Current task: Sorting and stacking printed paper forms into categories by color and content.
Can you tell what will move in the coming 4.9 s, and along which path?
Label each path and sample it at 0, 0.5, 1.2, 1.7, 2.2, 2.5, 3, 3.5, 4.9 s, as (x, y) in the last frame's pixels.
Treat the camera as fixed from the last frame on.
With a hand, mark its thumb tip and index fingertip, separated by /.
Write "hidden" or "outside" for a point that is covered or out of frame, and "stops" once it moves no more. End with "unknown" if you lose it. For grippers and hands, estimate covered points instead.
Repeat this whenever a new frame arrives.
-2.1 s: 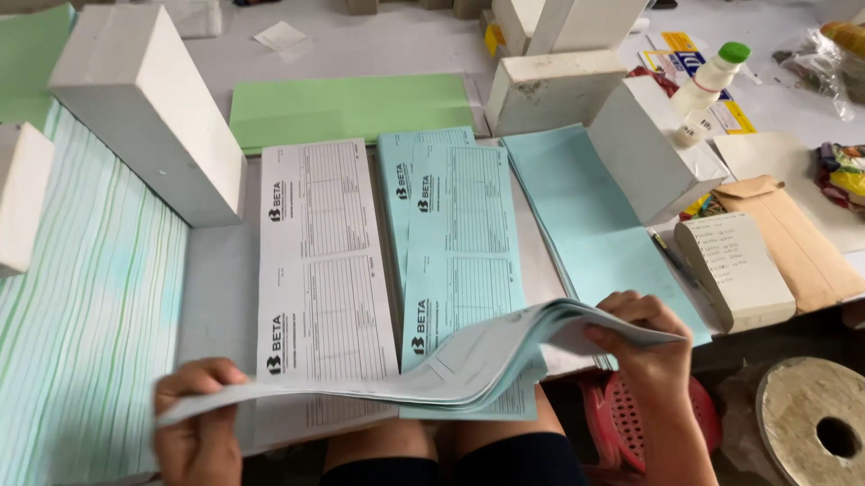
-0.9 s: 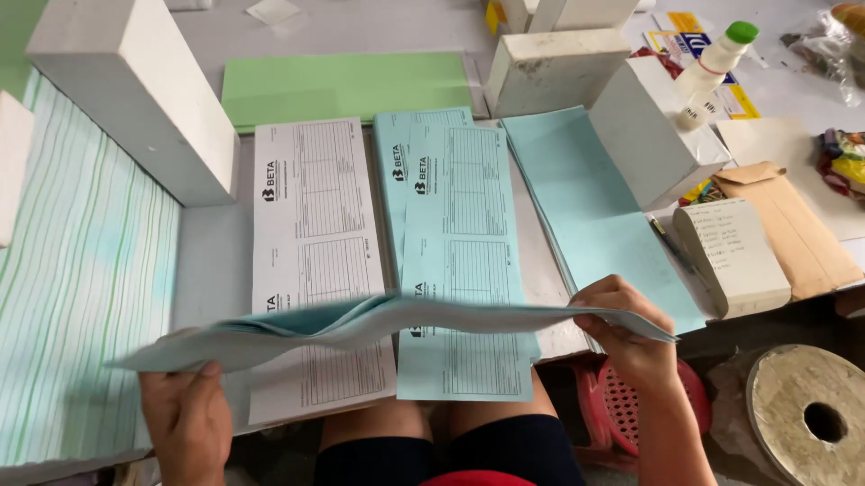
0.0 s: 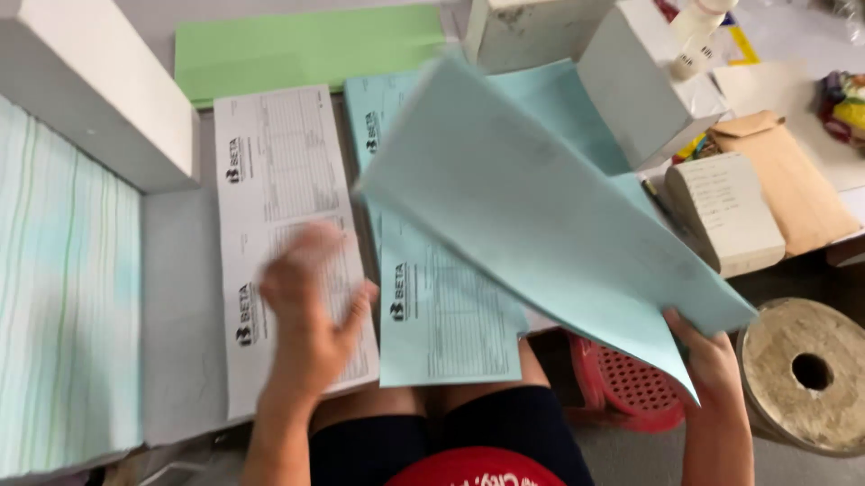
sheaf of collated white and blue forms: (541, 216) (595, 200) (573, 193) stops
sheaf of collated white and blue forms: hidden hidden hidden hidden hidden (263, 254) (260, 261) (354, 237) (274, 258)
blue printed BETA form: (446, 277) (429, 215) (434, 213) (416, 203) (416, 203) (416, 203) (416, 203) (416, 203) hidden
left hand: (367, 286)/(326, 239) (449, 335)/(429, 279) (457, 329)/(434, 270) (446, 302)/(407, 247) (383, 313)/(364, 264) (196, 380)/(197, 362) (159, 420)/(160, 410) (227, 390)/(229, 378) (181, 395)/(182, 380)
right hand: (661, 310)/(656, 301) (652, 272)/(691, 262) (663, 304)/(671, 266) (502, 288)/(527, 241) (432, 321)/(440, 267) (317, 417)/(303, 362) (301, 377)/(304, 368) (421, 384)/(409, 350) (299, 418)/(297, 395)

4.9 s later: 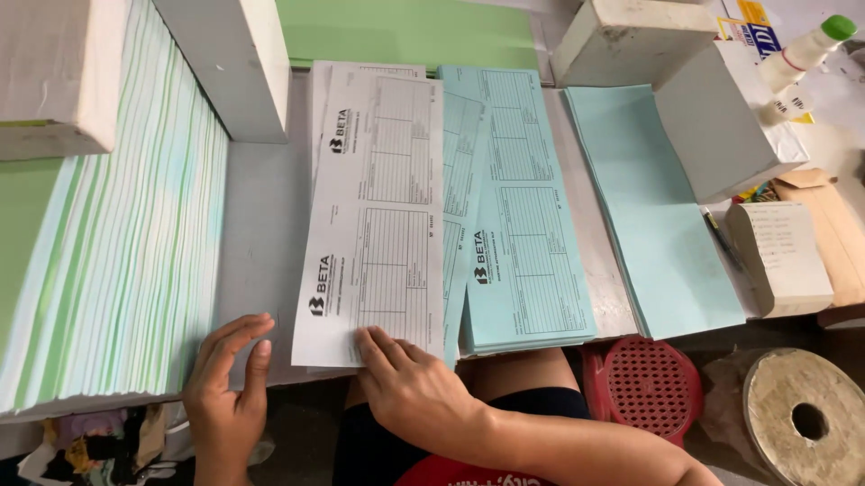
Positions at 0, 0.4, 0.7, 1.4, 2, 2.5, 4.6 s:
sheaf of collated white and blue forms: (378, 219) (370, 208) (369, 208) (401, 198) (523, 207) (530, 208) (357, 208)
left hand: (265, 340)/(266, 326) (264, 354)/(266, 339) (276, 358)/(278, 340) (365, 395)/(359, 374) (354, 373)/(346, 368) (359, 376)/(352, 373) (567, 434)/(570, 414)
right hand: (377, 382)/(376, 359) (378, 366)/(379, 353) (381, 355)/(384, 344) (495, 289)/(475, 271) (561, 344)/(551, 333) (601, 285)/(608, 261) (369, 364)/(377, 356)

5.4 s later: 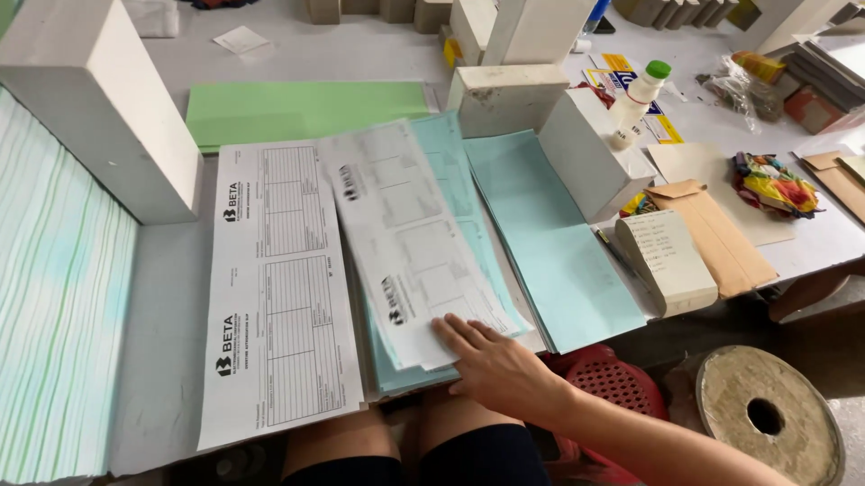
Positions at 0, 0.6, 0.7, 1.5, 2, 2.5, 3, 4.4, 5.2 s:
sheaf of collated white and blue forms: (412, 243) (409, 228) (409, 229) (411, 252) (429, 237) (284, 293) (278, 287) (420, 261) (293, 285)
right hand: (456, 388)/(462, 359) (455, 384)/(449, 354) (454, 384)/(452, 355) (460, 376)/(454, 362) (497, 266)/(494, 229) (297, 459)/(299, 429) (289, 441)/(306, 428) (486, 372)/(488, 364) (302, 440)/(302, 416)

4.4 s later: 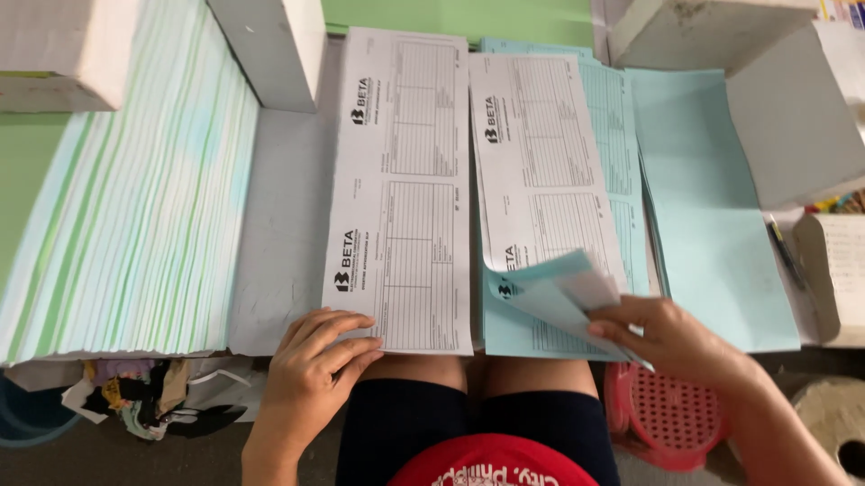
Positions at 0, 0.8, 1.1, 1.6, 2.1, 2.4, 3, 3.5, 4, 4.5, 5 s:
sheaf of collated white and blue forms: (547, 189) (426, 185) (417, 175) (520, 193) (527, 187) (540, 180) (410, 147) (451, 139) (540, 192) (587, 150) (408, 169)
left hand: (377, 357)/(373, 345) (371, 347)/(371, 332) (372, 334)/(361, 306) (389, 342)/(391, 321) (391, 335)/(385, 330) (390, 333)/(380, 333) (385, 329)/(384, 320) (407, 351)/(389, 303) (390, 341)/(391, 329) (394, 341)/(385, 337) (390, 335)/(387, 326)
right hand: (591, 331)/(590, 322) (408, 353)/(411, 329) (453, 298)/(422, 286) (590, 359)/(589, 352) (585, 330)/(587, 323) (637, 275)/(651, 251) (438, 303)/(421, 278) (492, 245)/(492, 226) (571, 340)/(568, 334) (660, 223)/(642, 168) (429, 328)/(421, 308)

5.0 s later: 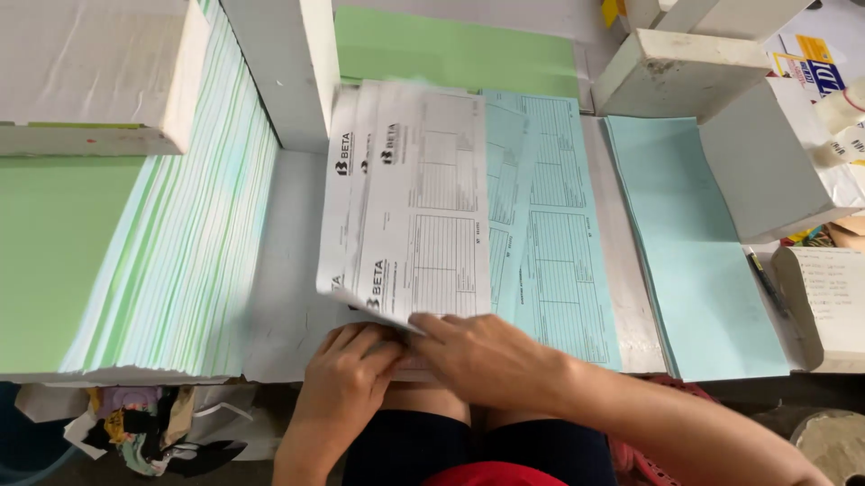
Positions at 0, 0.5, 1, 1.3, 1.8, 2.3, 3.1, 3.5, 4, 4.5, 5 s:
sheaf of collated white and blue forms: (419, 209) (513, 123) (566, 222) (565, 217) (569, 222) (484, 168) (503, 128) (538, 228) (537, 222) (577, 111) (431, 202)
left hand: (400, 363)/(398, 354) (412, 380)/(407, 337) (407, 372)/(407, 357) (403, 365)/(397, 361) (404, 369)/(402, 363) (406, 360)/(400, 351) (414, 369)/(387, 314) (413, 388)/(407, 338) (394, 374)/(391, 357) (385, 365)/(380, 359) (385, 356)/(373, 328)
right hand: (438, 356)/(430, 337) (575, 226)/(569, 208) (568, 381)/(565, 360) (579, 358)/(574, 348) (617, 306)/(624, 286) (488, 303)/(476, 279) (575, 224)/(533, 199) (568, 381)/(574, 373) (572, 347)/(575, 336) (627, 182)/(595, 126) (474, 315)/(473, 306)

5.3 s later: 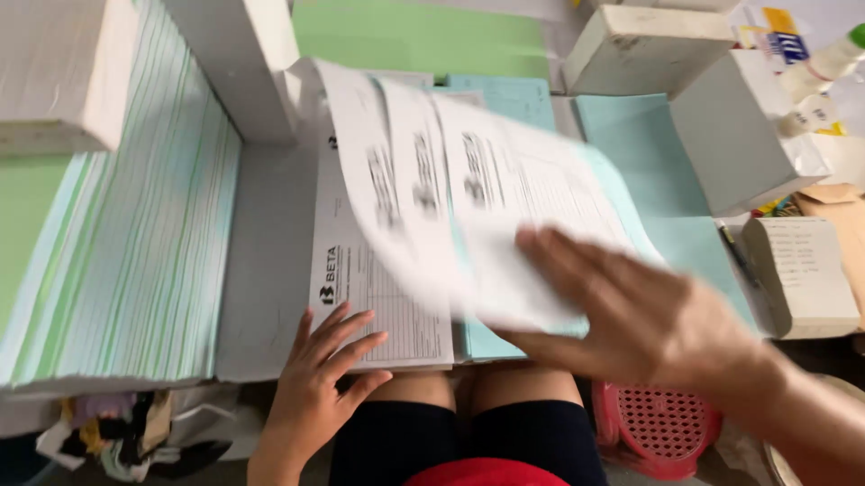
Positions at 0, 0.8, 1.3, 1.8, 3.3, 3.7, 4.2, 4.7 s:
sheaf of collated white and blue forms: (473, 203) (497, 209) (511, 149) (563, 128) (500, 228) (466, 290) (518, 257) (521, 261)
left hand: (385, 375)/(374, 329) (385, 375)/(387, 351) (393, 374)/(372, 296) (331, 210)/(285, 159) (276, 281)/(249, 259) (322, 254)/(311, 221) (320, 295)/(246, 248) (304, 304)/(244, 260)
right hand: (548, 298)/(515, 286) (556, 335)/(556, 319) (654, 178)/(590, 106) outside (681, 279)/(708, 256) (593, 277)/(595, 245) (674, 317)/(806, 291) (657, 302)/(709, 260)

